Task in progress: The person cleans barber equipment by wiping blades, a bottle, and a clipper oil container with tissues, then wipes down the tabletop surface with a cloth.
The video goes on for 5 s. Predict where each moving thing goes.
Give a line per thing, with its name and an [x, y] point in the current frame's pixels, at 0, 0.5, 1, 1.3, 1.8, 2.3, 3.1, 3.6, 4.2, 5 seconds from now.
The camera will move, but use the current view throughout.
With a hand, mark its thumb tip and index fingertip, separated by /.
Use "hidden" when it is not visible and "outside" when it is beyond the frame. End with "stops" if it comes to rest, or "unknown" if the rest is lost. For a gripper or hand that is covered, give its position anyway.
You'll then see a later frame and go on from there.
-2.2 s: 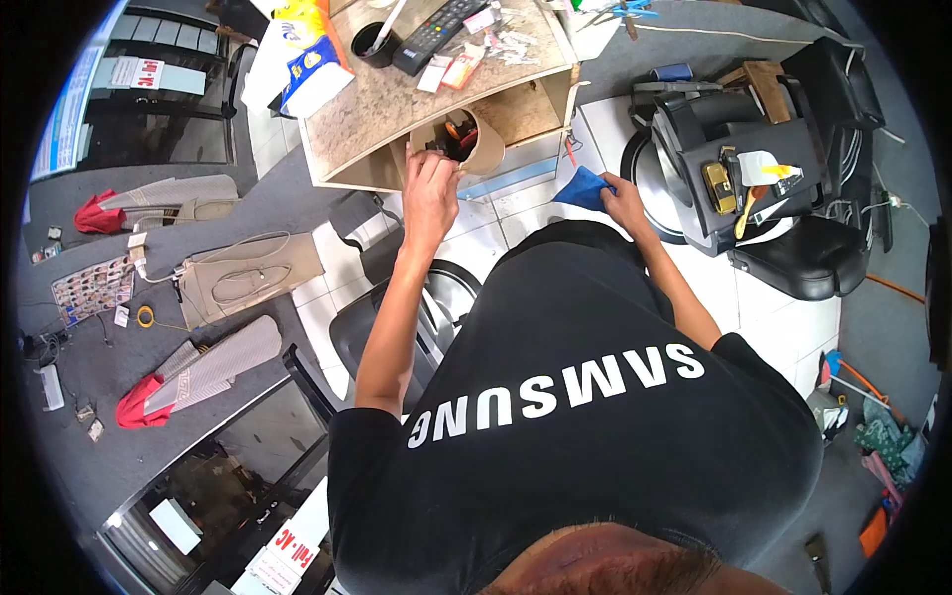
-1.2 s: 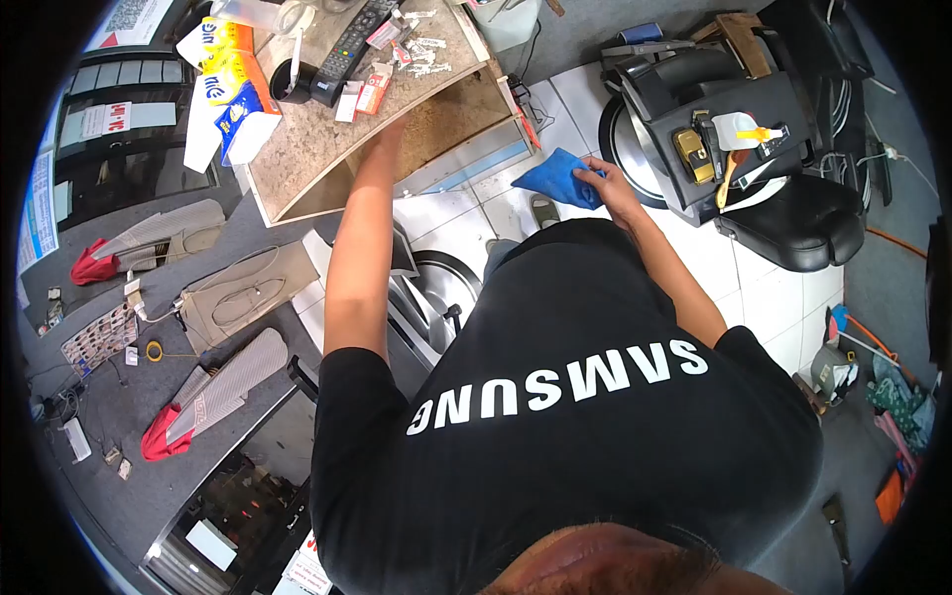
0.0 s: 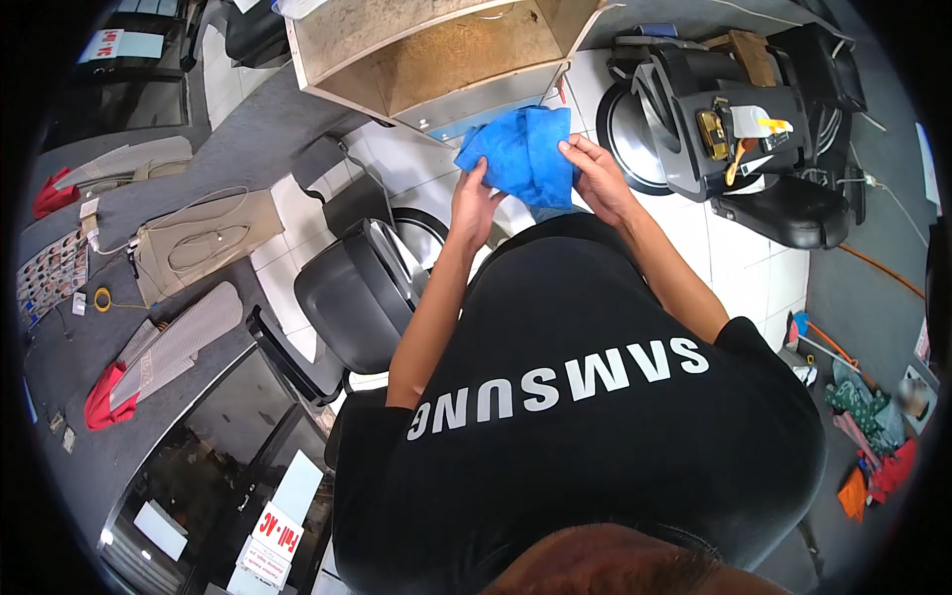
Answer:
blue cloth: [521, 153] [503, 205] [508, 187] [523, 180] [552, 183] [526, 176] [546, 223] [572, 163] [603, 177] [570, 179]
left hand: [481, 157]/[485, 154] [473, 199]/[480, 184] [432, 200]/[452, 167] [535, 193]/[523, 173] [542, 183]/[530, 186] [418, 190]/[424, 197] [473, 206]/[466, 203] [458, 191]/[461, 193] [507, 172]/[510, 170] [513, 170]/[505, 148]
right hand: [563, 143]/[552, 145] [524, 208]/[531, 176] [571, 180]/[571, 165] [551, 179]/[540, 178] [552, 175]/[551, 182] [624, 137]/[621, 144] [614, 183]/[620, 186] [673, 147]/[665, 147] [702, 153]/[683, 157] [623, 170]/[620, 164]

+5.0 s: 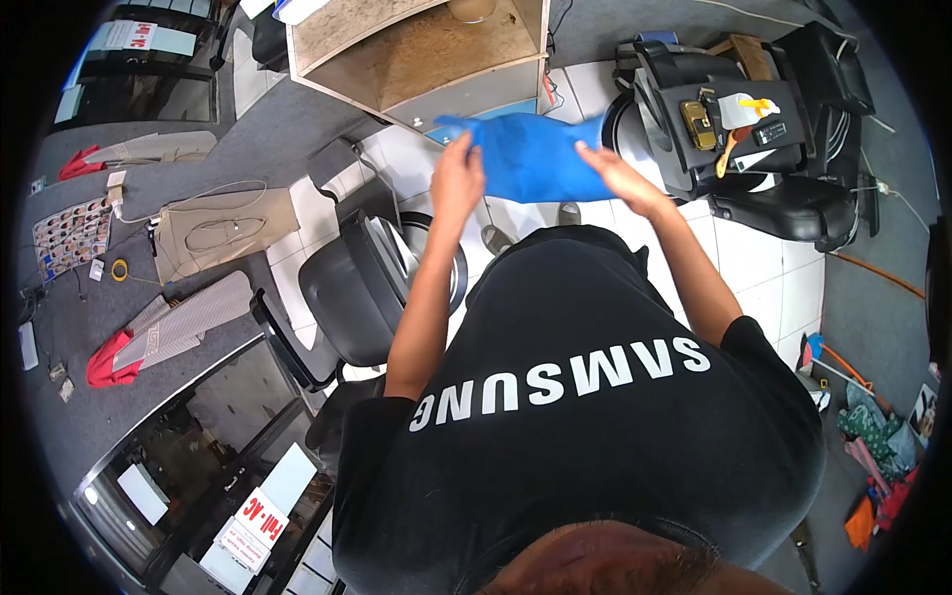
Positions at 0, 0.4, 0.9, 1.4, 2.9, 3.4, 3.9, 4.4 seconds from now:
blue cloth: [531, 158] [529, 168] [515, 147] [520, 162] [492, 174] [477, 173] [422, 101] [342, 40]
left hand: [474, 148]/[468, 130] [537, 203]/[543, 171] [519, 178]/[507, 167] [519, 168]/[511, 166] [445, 154]/[471, 160] [430, 175]/[425, 175] [364, 117]/[362, 126] [251, 47]/[261, 58]
right hand: [581, 145]/[589, 147] [546, 140]/[523, 150] [538, 110]/[509, 128] [527, 132]/[506, 152] [527, 126]/[500, 141] [508, 151]/[509, 158] [471, 107]/[466, 70] outside

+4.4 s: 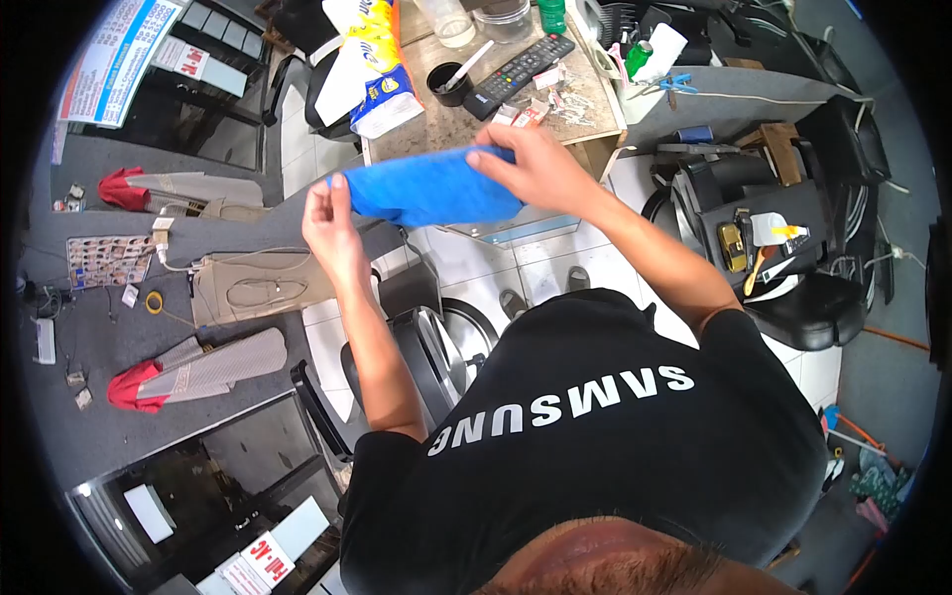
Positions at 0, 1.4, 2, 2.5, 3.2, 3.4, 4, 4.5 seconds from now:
blue cloth: [431, 189] [409, 156] [388, 167] stops
small orange and white blade box: [530, 115] [530, 115] [530, 115] [530, 115] [522, 121] [520, 119] [495, 121] [490, 106]
small white and pink blade wrapper: [504, 116] [504, 116] [504, 116] [503, 120] [498, 123] [492, 120] [472, 112] [458, 107]
left hand: [336, 177]/[347, 190] [461, 171]/[460, 164] [503, 140]/[484, 123] [506, 139]/[487, 126] [497, 138]/[484, 120] [492, 135]/[478, 117] [471, 116]/[463, 117] [456, 111]/[451, 116]
right hand: [476, 164]/[483, 154] [559, 86]/[546, 69] [584, 107]/[565, 90] [572, 102]/[566, 91] [531, 126]/[524, 110] [528, 128]/[528, 98] [499, 137]/[493, 108] [577, 106]/[567, 84]

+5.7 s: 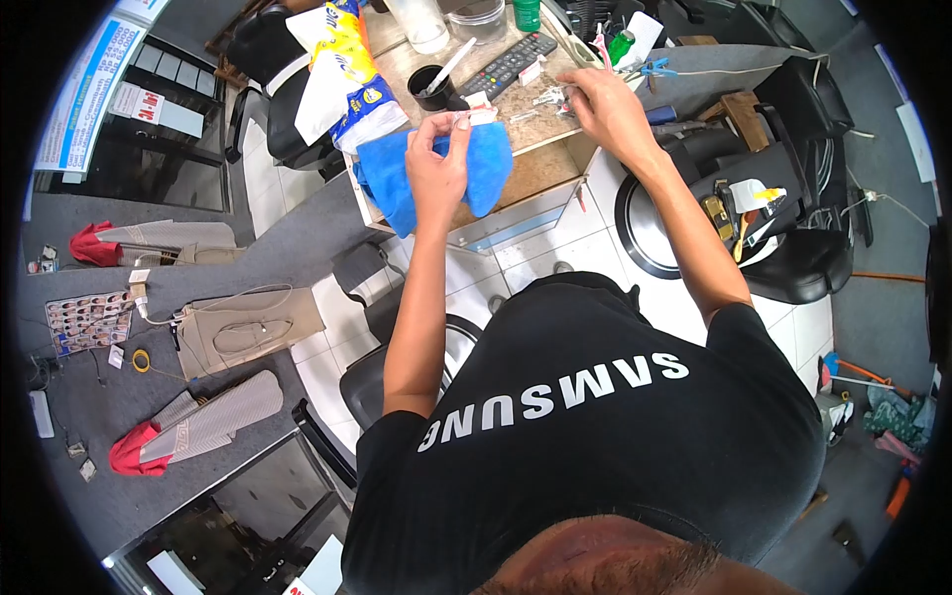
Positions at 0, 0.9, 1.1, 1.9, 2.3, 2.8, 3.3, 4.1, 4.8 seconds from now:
white tissue sheet: [320, 100] [320, 100] [314, 89] [499, 188] [520, 200] [541, 209] [547, 228] [565, 194] [563, 196]
pile of used razor blades: [550, 101] [550, 101] [550, 101] [550, 101] [550, 101] [550, 101] [550, 101] [562, 114] [566, 159]
small red and white paper piece: hidden [536, 91] [545, 90] [562, 162] [571, 165] [582, 168] [582, 87] [563, 98] [534, 98]
left hand: [465, 121]/[460, 123] [324, 116]/[296, 121] [318, 93]/[309, 100] [428, 208]/[465, 166] [465, 208]/[497, 181] [533, 186]/[567, 175] [536, 207]/[569, 196] [590, 199]/[594, 177] [576, 181]/[579, 161]
right hand: [575, 92]/[564, 80] [549, 94]/[547, 81] [558, 92]/[559, 80] [576, 160]/[554, 153] [584, 168]/[566, 165] [596, 173]/[593, 169] [588, 93]/[590, 80] [575, 103]/[575, 94] [550, 101]/[543, 89]

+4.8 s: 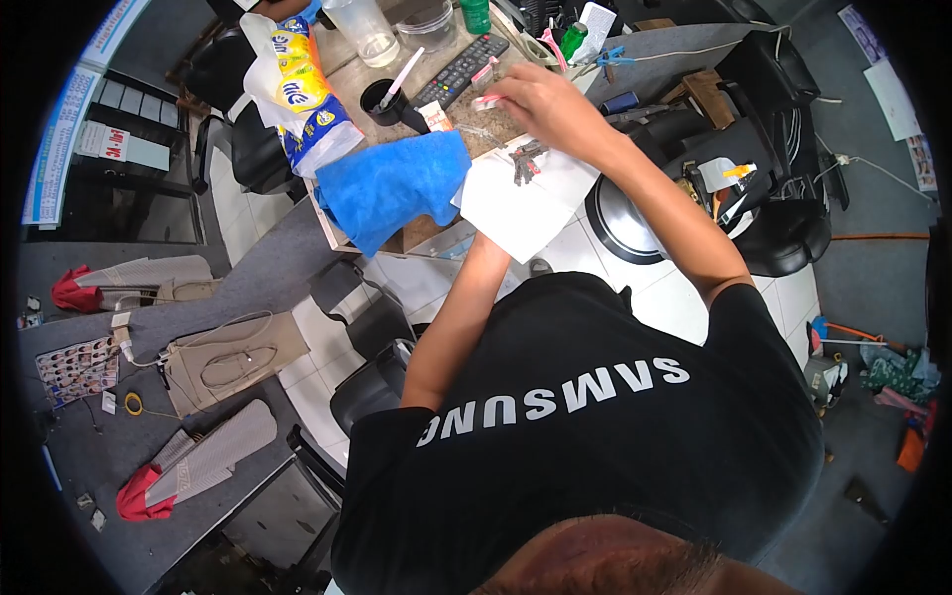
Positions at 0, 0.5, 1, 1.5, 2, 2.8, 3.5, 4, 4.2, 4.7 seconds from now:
white tissue sheet: [527, 198] [518, 204] [518, 206] [510, 210] [523, 200] [521, 204] [519, 205] [523, 201] stops
small orange and white blade box: [434, 118] [434, 118] [434, 118] [434, 118] [434, 118] [435, 118] [434, 117] [611, 34] [597, 34] hidden
small white and pink blade wrapper: [483, 74] [483, 74] [483, 74] [483, 74] [481, 81] [523, 171] [522, 173] [520, 177] [524, 178] [528, 187]
pile of used razor blades: [525, 161] [518, 169] [527, 180] [518, 184] [518, 177] [519, 183] [519, 185] [515, 185] [519, 185] [527, 192]
small red and white paper piece: [486, 103] [501, 145] [471, 132] [501, 170] hidden hidden hidden hidden hidden hidden
left hand: [539, 181]/[540, 160] [556, 188]/[545, 159] [556, 195]/[552, 164] [547, 195]/[547, 162] [529, 189]/[538, 164] [552, 210]/[543, 174] [536, 202]/[536, 170] [493, 175]/[528, 163] [495, 173]/[532, 161] [504, 171]/[541, 169]
right hand: [503, 104]/[496, 92] [522, 148]/[505, 135] [496, 134]/[479, 122] [540, 170]/[516, 164] [492, 78]/[481, 66] [452, 122]/[465, 114] [443, 124]/[461, 120] [619, 32]/[625, 24] [604, 33]/[610, 23] [597, 156]/[598, 144]

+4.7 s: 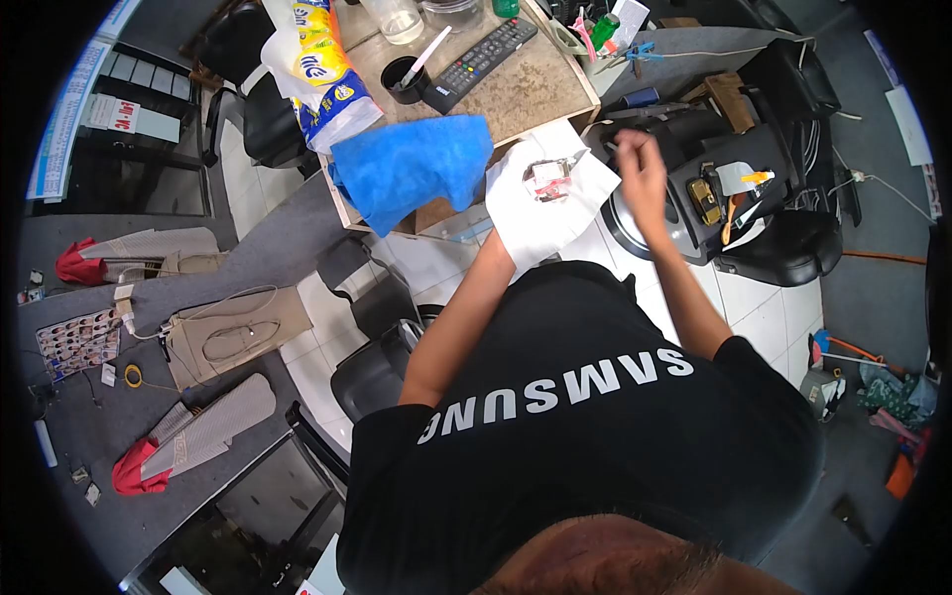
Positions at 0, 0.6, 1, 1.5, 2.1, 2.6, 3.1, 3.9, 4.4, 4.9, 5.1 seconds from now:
blue cloth: [409, 167] [409, 167] [409, 167] [409, 167] [409, 167] [409, 167] [409, 167] [409, 167] [409, 167] [399, 175] [484, 209]
black remote control: [479, 65] [479, 65] [479, 65] [479, 65] [479, 65] [479, 65] [466, 76] [496, 167] [479, 257] [484, 314] [477, 307]
white tissue sheet: [547, 193] [557, 188] [563, 182] [524, 182] [519, 159] [527, 158] [520, 157] [529, 195] [529, 195] [529, 195] hidden
left hand: [525, 158]/[563, 159] [545, 167]/[561, 161] [546, 176]/[564, 170] [527, 183]/[524, 174] [521, 166]/[517, 156] [522, 167]/[518, 161] [515, 177]/[507, 158] [511, 221]/[531, 209] [474, 292]/[487, 266] [466, 348]/[478, 332] [471, 329]/[468, 317]
right hand: [620, 150]/[622, 138] [561, 212]/[578, 168] [568, 190]/[577, 176] [537, 187]/[533, 172] [526, 168]/[521, 149] [536, 86]/[525, 63] [498, 72]/[466, 48] [555, 165]/[516, 129] [451, 202]/[429, 149] [427, 163]/[444, 151] [522, 192]/[523, 184]

